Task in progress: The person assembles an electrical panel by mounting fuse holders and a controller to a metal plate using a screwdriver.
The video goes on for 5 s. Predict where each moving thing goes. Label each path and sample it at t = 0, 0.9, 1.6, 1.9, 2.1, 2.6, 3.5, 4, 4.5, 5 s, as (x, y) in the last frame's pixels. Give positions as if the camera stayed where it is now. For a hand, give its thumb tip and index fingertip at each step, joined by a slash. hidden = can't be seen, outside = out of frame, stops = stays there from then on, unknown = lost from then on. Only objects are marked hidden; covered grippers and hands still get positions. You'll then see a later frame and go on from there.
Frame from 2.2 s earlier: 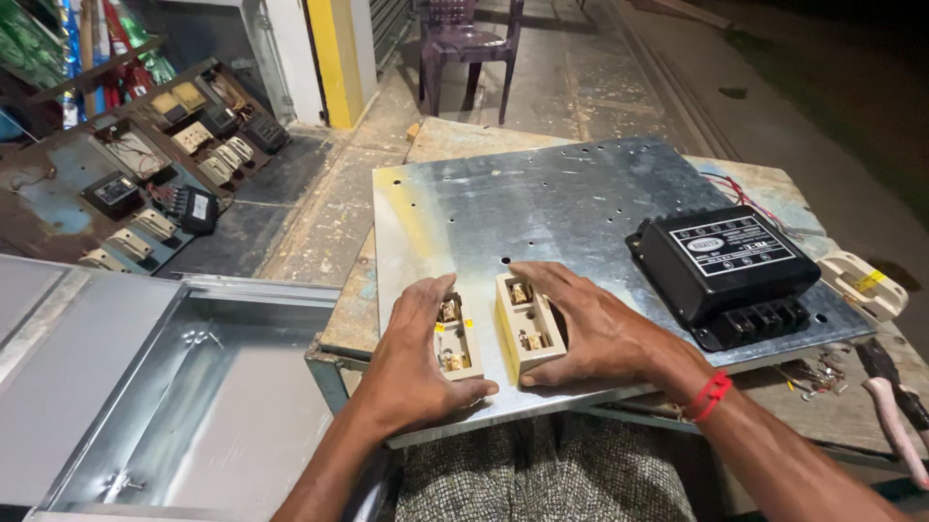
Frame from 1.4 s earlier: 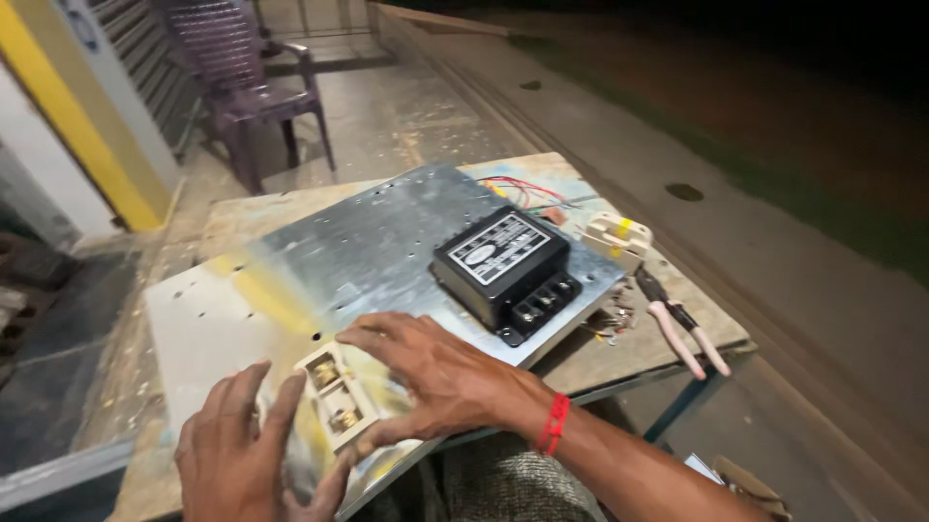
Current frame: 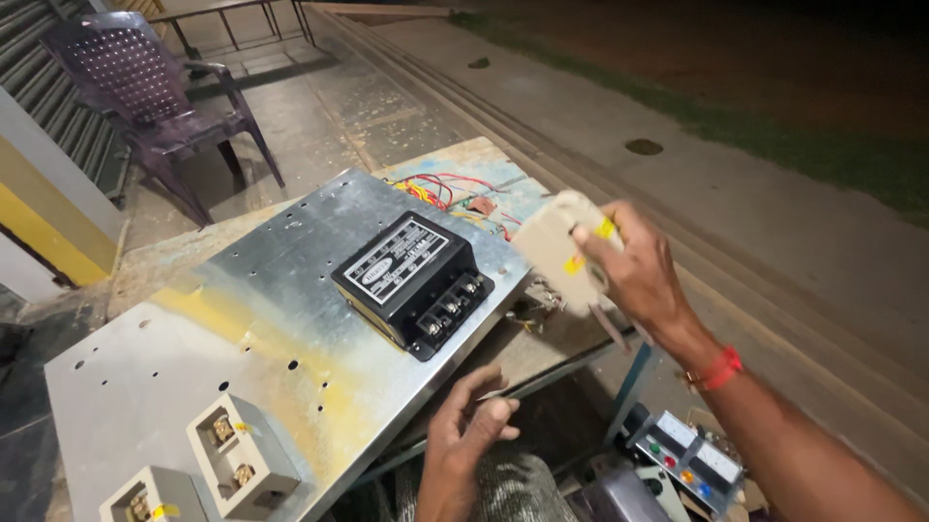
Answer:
cream ceramic fuse base: (559, 257) (475, 495) (488, 506) (483, 504) (456, 516) outside outside outside outside outside
cream fuse cover with yellow label: (588, 241) (482, 489) (500, 498) (460, 521) outside outside outside outside outside outside
green-handled screwdriver: hidden hidden (474, 396) (502, 426) (499, 431) (520, 447) (565, 462) (511, 482) (587, 493) (600, 482)
left hand: (497, 402)/(497, 370) (444, 489)/(486, 453) (473, 503)/(493, 454) (401, 506)/(492, 456) (344, 521)/(456, 459) (332, 518)/(427, 479) (341, 518)/(427, 475) outside/(418, 491) outside/(395, 489) outside/(416, 475)
right hand: (583, 236)/(590, 234) (465, 402)/(467, 374) (517, 410)/(487, 391) (533, 427)/(488, 421) (516, 442)/(481, 423) (523, 432)/(504, 432) (523, 503)/(494, 466) (471, 497)/(453, 470) outside/(536, 499) outside/(541, 499)

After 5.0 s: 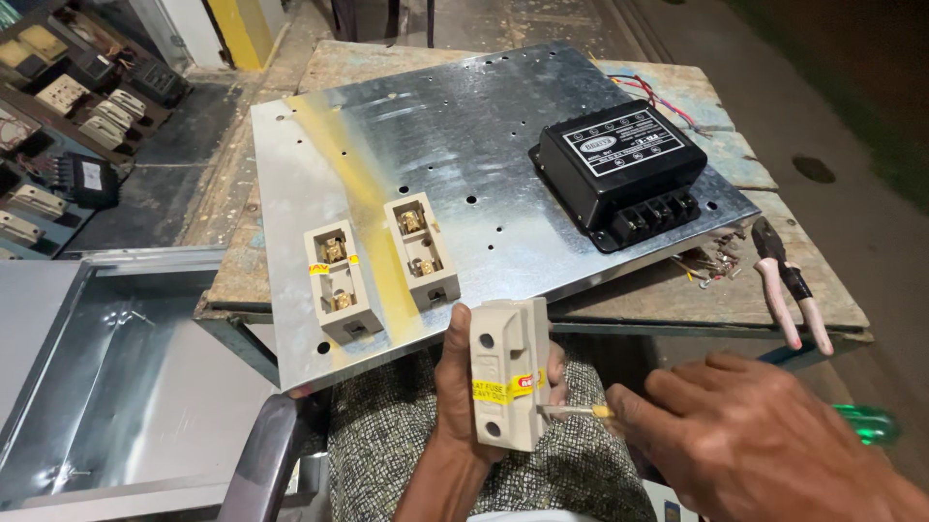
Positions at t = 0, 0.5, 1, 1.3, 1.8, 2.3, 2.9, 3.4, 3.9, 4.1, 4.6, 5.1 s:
cream ceramic fuse base: (536, 368) (538, 361) (525, 353) (498, 349) (527, 326) (545, 307) (817, 396) (784, 499) (770, 491) (763, 482) (773, 486) (782, 499)
cream fuse cover with yellow label: (496, 377) (497, 369) (488, 359) (540, 354) (597, 347) (735, 361) (917, 427) outside outside outside outside outside
green-handled screwdriver: (711, 418) (699, 409) (665, 400) (599, 354) hidden hidden outside outside outside outside outside outside
left hand: (451, 309)/(549, 324) (452, 303)/(551, 316) (435, 308)/(527, 313) (492, 308)/(511, 300) (530, 307)/(536, 294) (559, 287)/(531, 273) (857, 395)/(849, 365) (812, 516)/(806, 499) (794, 507)/(784, 484) (787, 499)/(772, 477) (796, 504)/(783, 480) (803, 517)/(793, 490)
right hand: (648, 444)/(635, 404) (635, 437)/(614, 398) (631, 413)/(622, 383) (524, 414)/(562, 303) (594, 359)/(606, 305) (723, 372)/(703, 306) (917, 426)/(876, 392) outside outside outside outside outside

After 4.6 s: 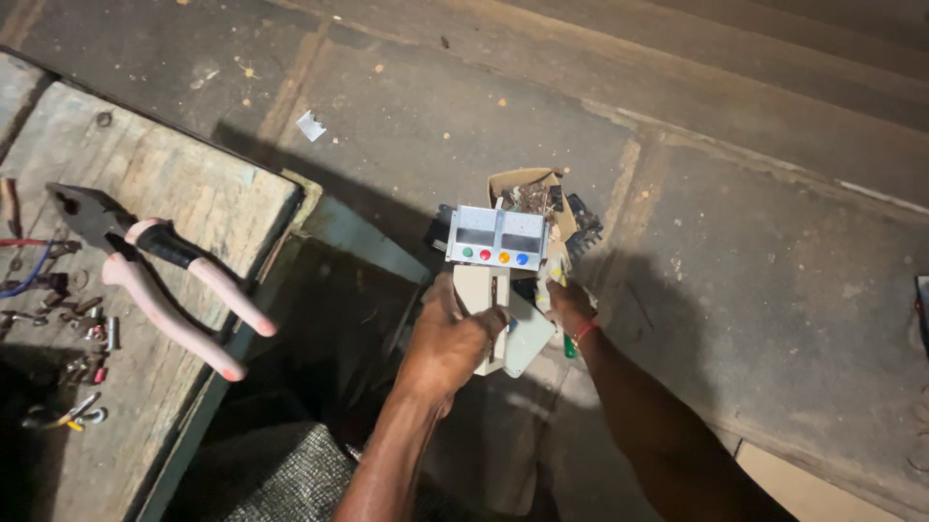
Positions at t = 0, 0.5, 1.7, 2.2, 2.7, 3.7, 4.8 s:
cream ceramic fuse base: (482, 313) (487, 333) outside outside outside outside outside
cream fuse cover with yellow label: (552, 287) (560, 272) (506, 351) stops
green-handled screwdriver: (568, 319) (581, 315) (147, 193) (14, 282) outside stops
small metal bolt: hidden hidden hidden hidden hidden (124, 345) (168, 461)
left hand: (503, 312)/(488, 286) (509, 333)/(494, 295) outside/(116, 490) outside/(122, 495) outside/(105, 488) outside/(114, 471) outside/(99, 513)
right hand: (546, 275)/(548, 291) (559, 263)/(559, 266) (153, 139)/(145, 125) (96, 239)/(67, 196) (112, 317)/(105, 295) (123, 337)/(121, 321) (187, 456)/(189, 442)

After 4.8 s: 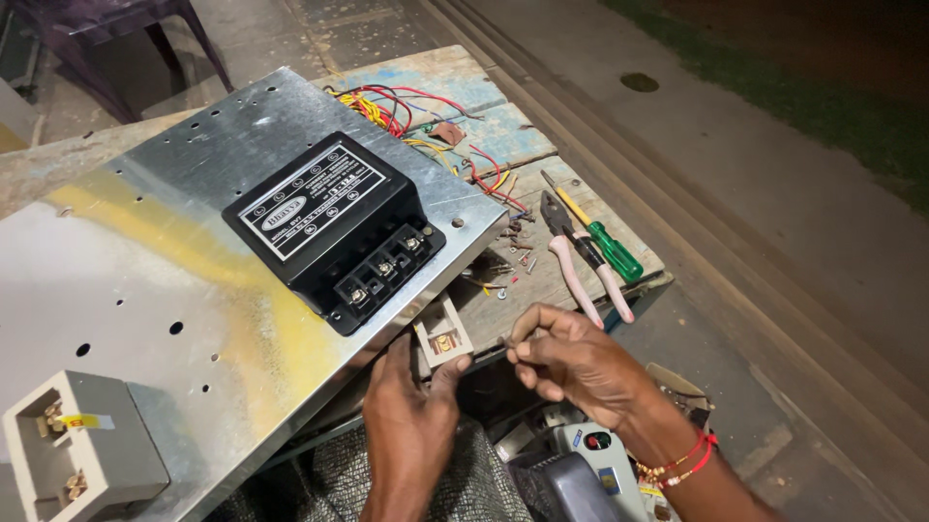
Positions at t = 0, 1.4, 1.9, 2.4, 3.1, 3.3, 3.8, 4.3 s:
small metal bolt: (507, 342) (454, 416) (457, 420) (462, 422) (450, 427) (453, 432) (448, 427) (469, 393)
left hand: (457, 362)/(423, 339) (445, 420)/(449, 409) (452, 422)/(456, 412) (446, 423)/(455, 415) (440, 399)/(423, 437) (442, 414)/(444, 430) (439, 395)/(434, 446) (458, 403)/(457, 396)
right hand: (524, 348)/(524, 342) (469, 415)/(463, 436) (473, 410)/(466, 445) (480, 411)/(469, 447) (462, 427)/(461, 442) (466, 425)/(460, 439) (461, 427)/(457, 440) (536, 364)/(486, 358)

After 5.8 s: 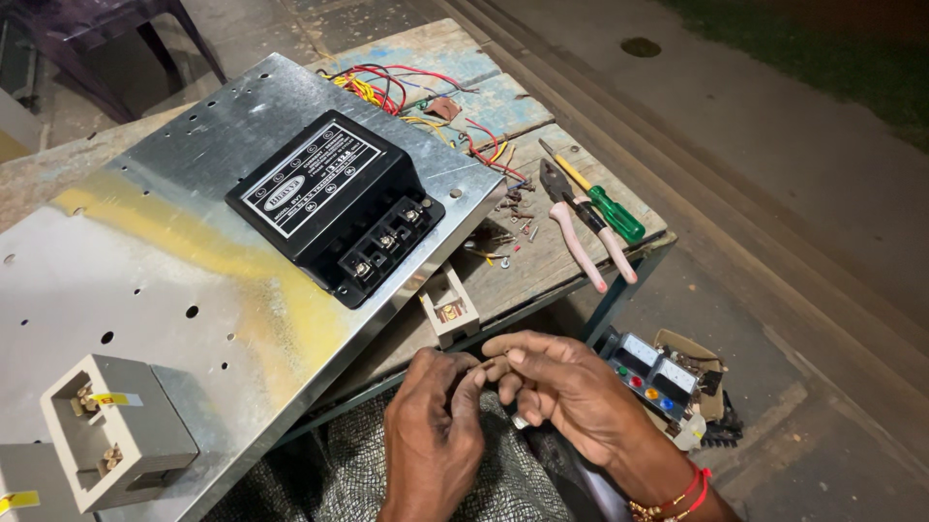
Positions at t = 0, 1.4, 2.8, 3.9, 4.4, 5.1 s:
small metal bolt: (488, 364) (502, 378) (491, 387) (504, 375) hidden hidden
left hand: (471, 377)/(475, 370) (491, 381)/(495, 386) (479, 375)/(487, 400) (499, 379)/(501, 377) (503, 380)/(505, 362) (506, 382)/(509, 367)
right hand: (516, 353)/(490, 352) (512, 357)/(517, 403) (502, 376)/(510, 408) (514, 351)/(527, 398) (516, 205)/(527, 210) (488, 197)/(488, 184)

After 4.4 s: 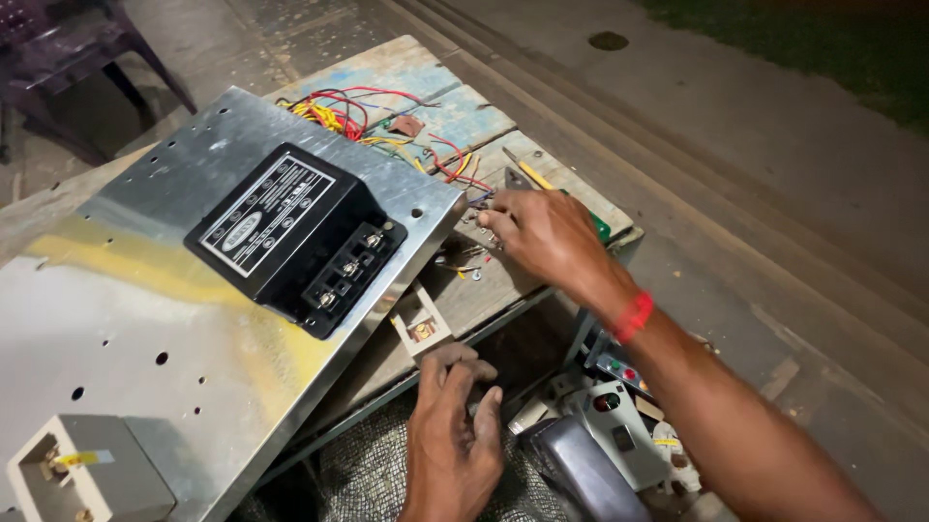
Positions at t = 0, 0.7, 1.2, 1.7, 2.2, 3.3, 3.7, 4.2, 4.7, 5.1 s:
small metal bolt: hidden hidden hidden (436, 339) (414, 392) (407, 425) (406, 425) (413, 422) stops
left hand: (490, 396)/(490, 378) (494, 398)/(496, 382) (495, 399)/(498, 387) (435, 378)/(424, 336) (399, 408)/(405, 394) (389, 431)/(402, 421) (390, 433)/(404, 423) (390, 432)/(409, 418) (397, 429)/(407, 419) (389, 433)/(405, 420)
right hand: (487, 219)/(499, 223) (461, 212)/(461, 199) (471, 207)/(449, 189) (456, 329)/(446, 337) (429, 381)/(425, 414) (425, 406)/(421, 433) (418, 423)/(421, 436) (428, 400)/(424, 434) (423, 412)/(424, 430) (426, 403)/(425, 435)

